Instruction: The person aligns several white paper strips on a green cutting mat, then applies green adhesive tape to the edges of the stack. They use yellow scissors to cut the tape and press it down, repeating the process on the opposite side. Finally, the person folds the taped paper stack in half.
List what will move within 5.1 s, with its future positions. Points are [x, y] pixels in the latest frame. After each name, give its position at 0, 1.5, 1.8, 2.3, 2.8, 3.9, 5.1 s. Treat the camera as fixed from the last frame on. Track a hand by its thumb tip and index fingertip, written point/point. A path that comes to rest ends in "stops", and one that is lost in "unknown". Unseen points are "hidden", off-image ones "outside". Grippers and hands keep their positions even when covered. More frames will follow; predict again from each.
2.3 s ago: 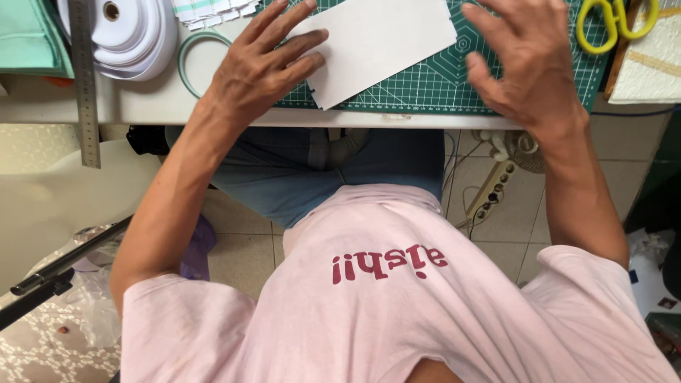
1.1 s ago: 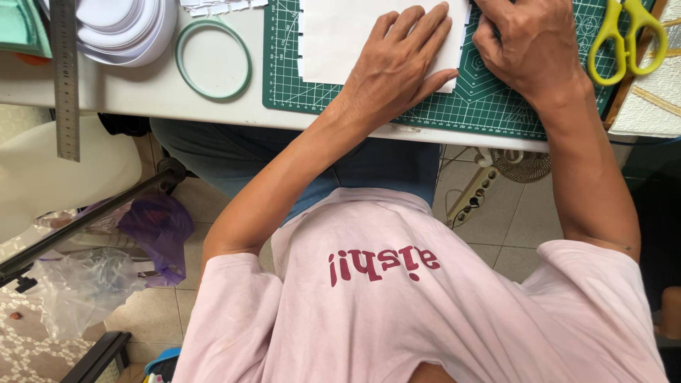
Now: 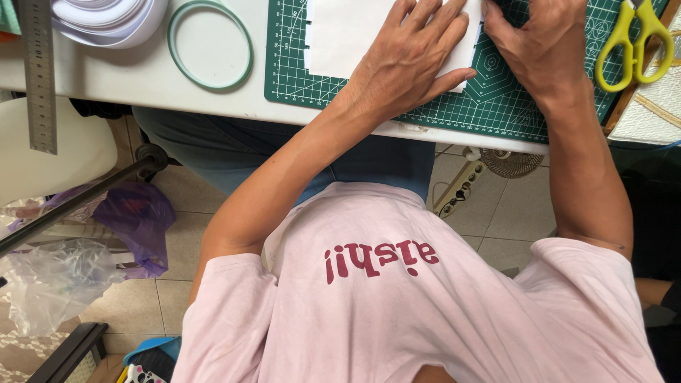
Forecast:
left hand: [476, 72]/[454, 19] [471, 66]/[460, 6] [471, 67]/[465, 1] [473, 75]/[459, 15] [413, 70]/outside [414, 81]/outside [410, 81]/outside
right hand: [496, 5]/[501, 1] [513, 43]/[485, 18] [512, 42]/[492, 10] [527, 35]/[500, 10] [451, 7]/outside outside [414, 20]/[403, 3]

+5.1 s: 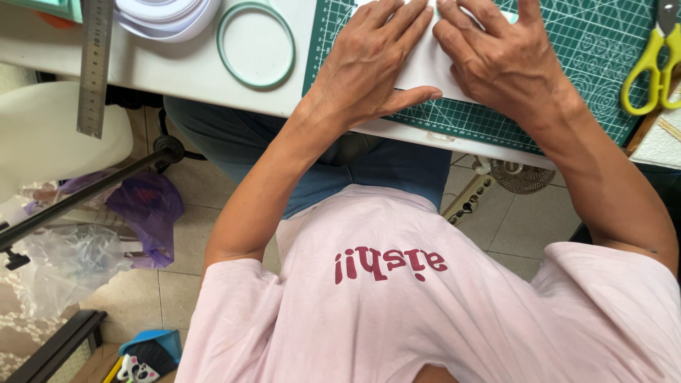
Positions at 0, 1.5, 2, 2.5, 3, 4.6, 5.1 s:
white paper stack with notched edges: [428, 47] [410, 33] [404, 31] [404, 32] [407, 32] [416, 45] [427, 53]
left hand: [441, 95]/[421, 11] [410, 88]/[365, 3] [408, 86]/[364, 12] [407, 85]/[365, 13] [408, 84]/[370, 15] [413, 78]/outside unknown
right hand: [451, 40]/[444, 23] [420, 3]/outside outside outside outside [480, 54]/[471, 15] [533, 63]/[533, 68]

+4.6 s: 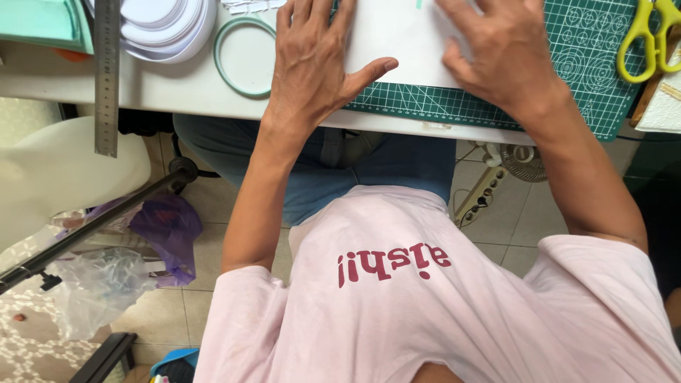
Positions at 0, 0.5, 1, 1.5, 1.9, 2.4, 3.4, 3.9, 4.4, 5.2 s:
white paper stack with notched edges: [399, 36] [412, 44] [412, 44] [402, 43] [405, 47] [410, 50] [408, 52] [414, 50] [426, 50] [424, 45]
right hand: [462, 37]/outside [519, 41]/[520, 47] [504, 108]/[496, 90] [490, 116]/[481, 103] [487, 103]/[491, 95] [490, 86]/[493, 80] [485, 84]/[501, 69] [493, 82]/[495, 73] [443, 105]/[436, 90] [420, 91]/[420, 82]

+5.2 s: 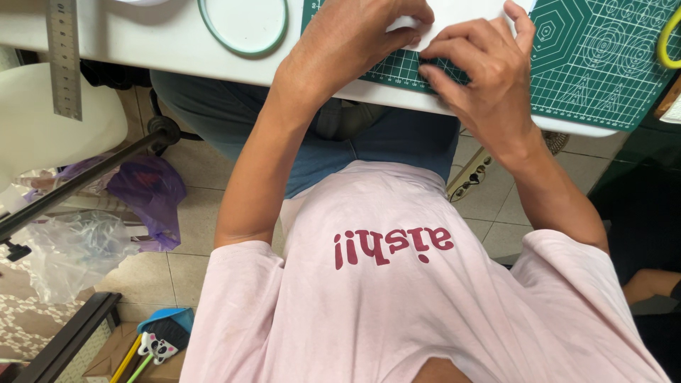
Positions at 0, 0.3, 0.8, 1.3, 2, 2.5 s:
white paper stack with notched edges: [438, 16] [435, 14] [433, 13] [430, 15] [429, 15] [418, 14]
right hand: [431, 71]/[432, 62] [429, 57]/[432, 53] [428, 56]/[433, 41] [425, 47]/[439, 27] [430, 39]/[441, 36] [434, 38]/[438, 36]

